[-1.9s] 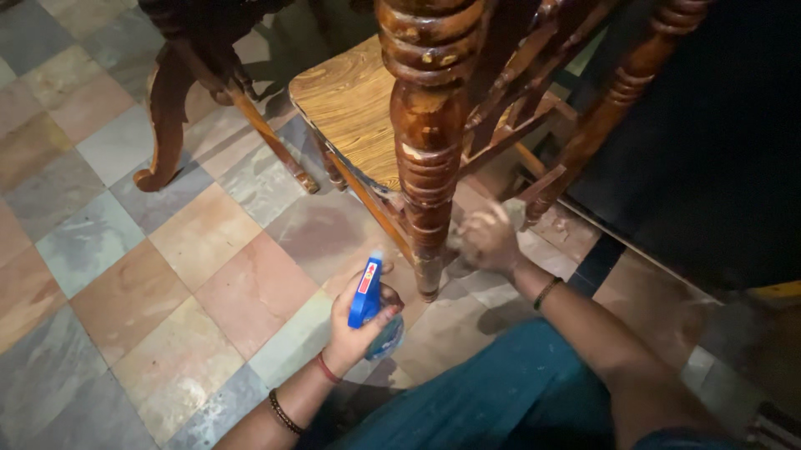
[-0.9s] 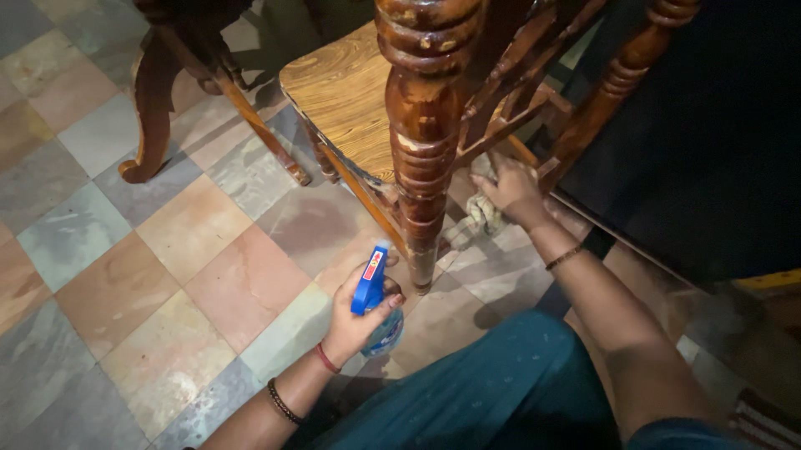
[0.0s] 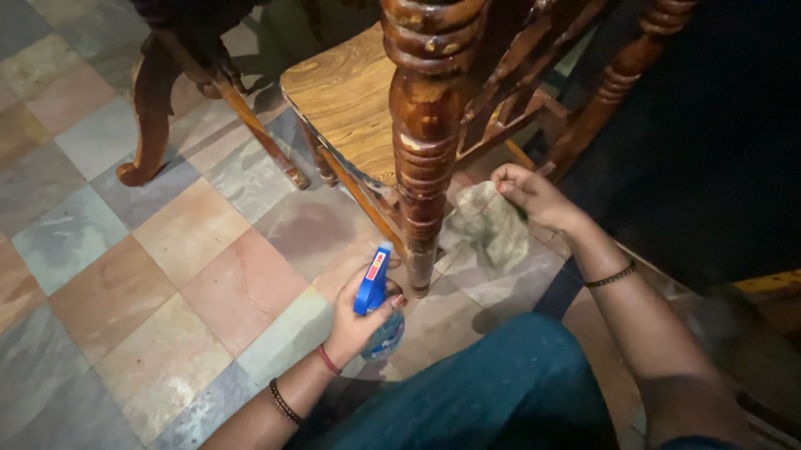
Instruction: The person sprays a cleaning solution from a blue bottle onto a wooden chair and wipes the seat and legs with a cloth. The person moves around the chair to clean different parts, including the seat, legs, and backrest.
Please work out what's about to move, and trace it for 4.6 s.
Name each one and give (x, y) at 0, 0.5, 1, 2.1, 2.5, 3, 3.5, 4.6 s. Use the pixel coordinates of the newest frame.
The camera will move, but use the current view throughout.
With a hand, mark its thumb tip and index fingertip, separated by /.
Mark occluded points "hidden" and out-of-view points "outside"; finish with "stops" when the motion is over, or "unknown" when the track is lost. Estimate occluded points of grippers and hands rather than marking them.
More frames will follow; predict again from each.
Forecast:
blue spray bottle: (378, 304) (378, 305) (385, 303) (382, 303) (385, 304) (387, 304) stops
beige cleaning cloth: (488, 228) (475, 220) (450, 242) (479, 214) (524, 176) (540, 170) (502, 221) (539, 136)
left hand: (399, 300)/(392, 264) (400, 302)/(393, 266) (410, 301)/(402, 266) (403, 302)/(397, 267) (406, 301)/(400, 268) (409, 301)/(402, 267) stops
right hand: (495, 184)/(492, 186) (479, 188)/(479, 181) (442, 243)/(448, 233) (486, 205)/(489, 203) (520, 191)/(536, 175) (533, 178)/(557, 179) (473, 209)/(474, 215) (531, 142)/(525, 128)

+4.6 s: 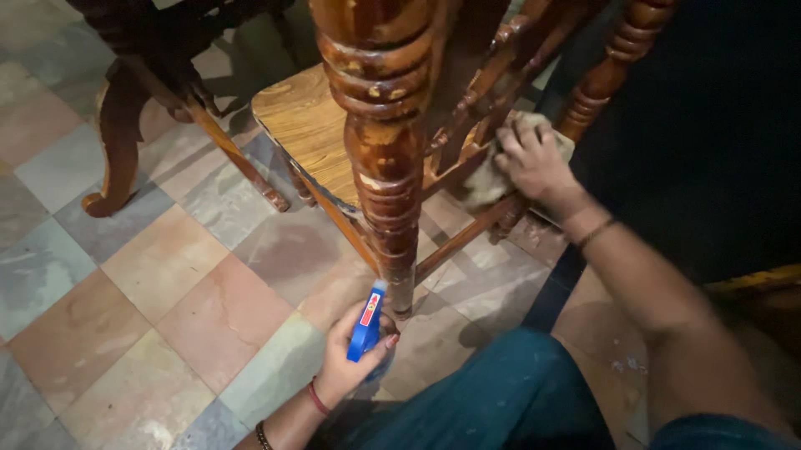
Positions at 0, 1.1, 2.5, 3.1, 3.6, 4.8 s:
beige cleaning cloth: (513, 156) (529, 152) (487, 198) (531, 184) (584, 153) (522, 131)
right hand: (505, 163)/(499, 148) (498, 169)/(496, 153) (507, 188)/(498, 172) (537, 206)/(551, 179) (567, 149)/(605, 137) (512, 146)/(517, 115)

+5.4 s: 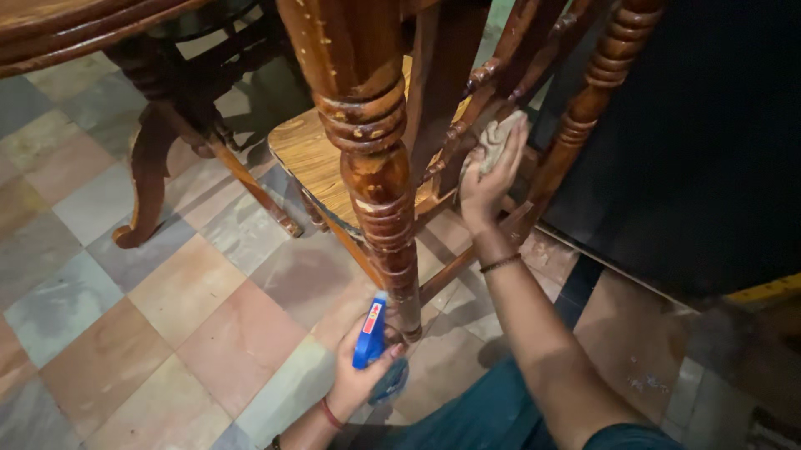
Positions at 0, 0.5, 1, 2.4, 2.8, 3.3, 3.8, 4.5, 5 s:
beige cleaning cloth: (498, 140) (524, 115) hidden (455, 177) (441, 213) (430, 205) (443, 180) (451, 160) (429, 212)
left hand: (397, 349)/(388, 319) (394, 349)/(385, 315) (393, 350)/(383, 315) (395, 352)/(385, 317) (398, 350)/(388, 315) (392, 353)/(382, 316) (392, 352)/(383, 316) (384, 350)/(373, 313) (385, 344)/(374, 310)
right hand: (483, 154)/(517, 122) (535, 103)/(573, 75) unknown

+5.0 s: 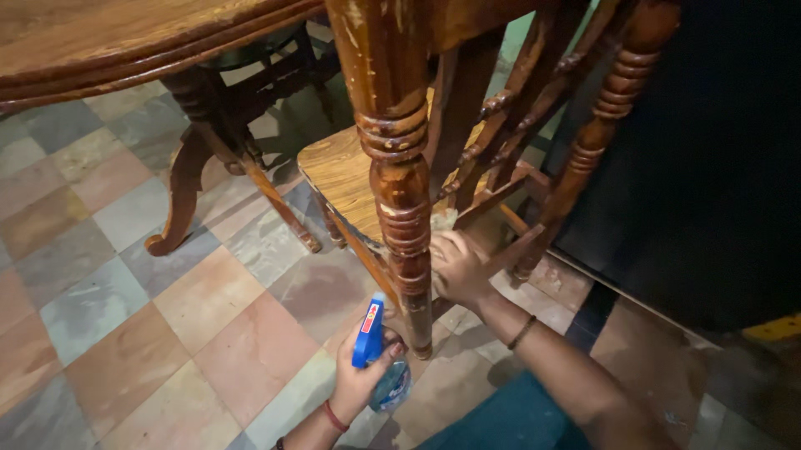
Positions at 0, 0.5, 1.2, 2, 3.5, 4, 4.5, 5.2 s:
blue spray bottle: (377, 352) (372, 352) (371, 345) (368, 339) (361, 334) (356, 333) (350, 335) (336, 341)
beige cleaning cloth: (443, 228) (489, 76) (471, 148) (490, 175) (463, 241) (453, 295) (462, 312) (473, 254)
wooden chair: (414, 184) (414, 184) (414, 184) (414, 184) (424, 200) (431, 197) (434, 197) (426, 199)
left hand: (398, 349)/(389, 316) (390, 346)/(383, 312) (392, 342)/(382, 306) (388, 334)/(378, 299) (383, 331)/(371, 295) (378, 328)/(368, 296) (372, 328)/(359, 296) (355, 331)/(342, 301)
right hand: (432, 267)/(422, 252) (465, 105)/(494, 57) (406, 192)/(414, 174) (465, 218)/(459, 205) (396, 263)/(422, 226) (393, 312)/(416, 285) (400, 314)/(428, 291) (395, 250)/(412, 225)

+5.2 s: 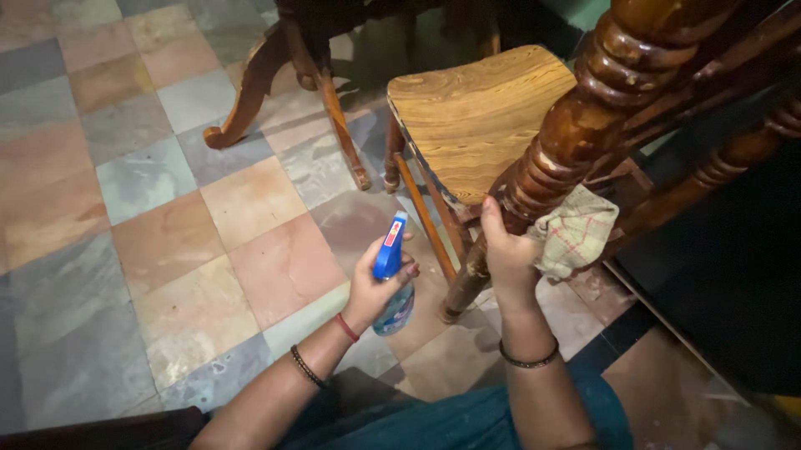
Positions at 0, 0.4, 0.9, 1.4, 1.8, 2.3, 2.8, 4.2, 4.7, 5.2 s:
blue spray bottle: (392, 273) (398, 266) (425, 271) (431, 273) (426, 275) (421, 290) (459, 275) (478, 280) (486, 273) (489, 251)
beige cleaning cloth: (573, 231) (619, 253) (662, 280) (698, 243) (732, 163) (759, 156) (603, 242) (526, 313) (538, 303) (617, 260)
wooden chair: (538, 160) (546, 173) (546, 195) (544, 180) (556, 159) (560, 161) (549, 186) stops
left hand: (414, 269)/(407, 237) (421, 263)/(414, 231) (447, 272)/(442, 239) (454, 272)/(449, 241) (448, 275)/(444, 244) (442, 293)/(440, 261) (480, 292)/(478, 257) (520, 286)/(511, 273) (519, 280)/(515, 260) (518, 254)/(517, 231)
right hand: (490, 202)/(516, 183) (521, 231)/(535, 217) (553, 276)/(580, 241) (590, 252)/(621, 205) (672, 199)/(688, 145) (728, 192)/(738, 148) (603, 243)/(619, 221) (541, 324)/(533, 307) (559, 324)/(553, 292) (575, 240)/(578, 224)

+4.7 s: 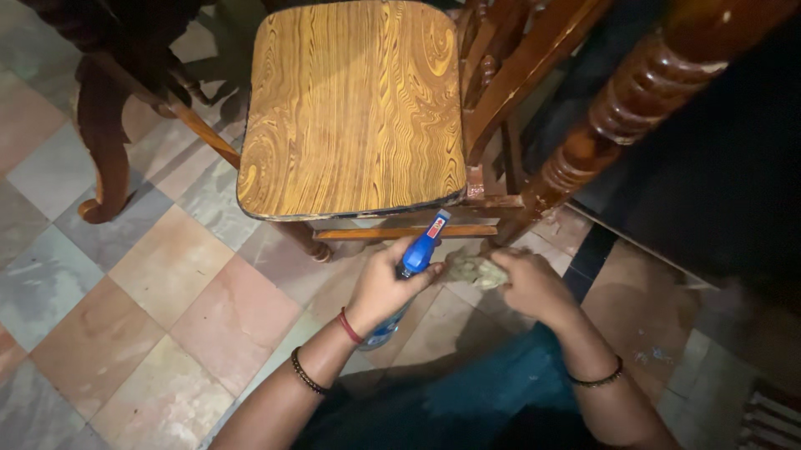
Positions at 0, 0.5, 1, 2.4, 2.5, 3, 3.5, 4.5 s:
blue spray bottle: (405, 275) (397, 255) (370, 257) (235, 260) (233, 260) (218, 257) (194, 259) (218, 249)
beige cleaning cloth: (476, 269) (528, 207) (494, 200) (380, 244) (374, 243) (288, 262) (299, 245) (293, 249)
left hand: (439, 269)/(431, 246) (427, 245)/(418, 219) (392, 242)/(387, 214) (254, 251)/(255, 239) (253, 249)/(254, 232) (241, 249)/(236, 235) (210, 245)/(206, 222) (242, 240)/(230, 207)
right hand: (502, 282)/(485, 251) (480, 201)/(477, 182) (471, 219)/(470, 189) (368, 256)/(369, 242) (344, 252)/(340, 236) (282, 284)/(268, 280) (292, 254)/(268, 244) (290, 264)/(271, 251)

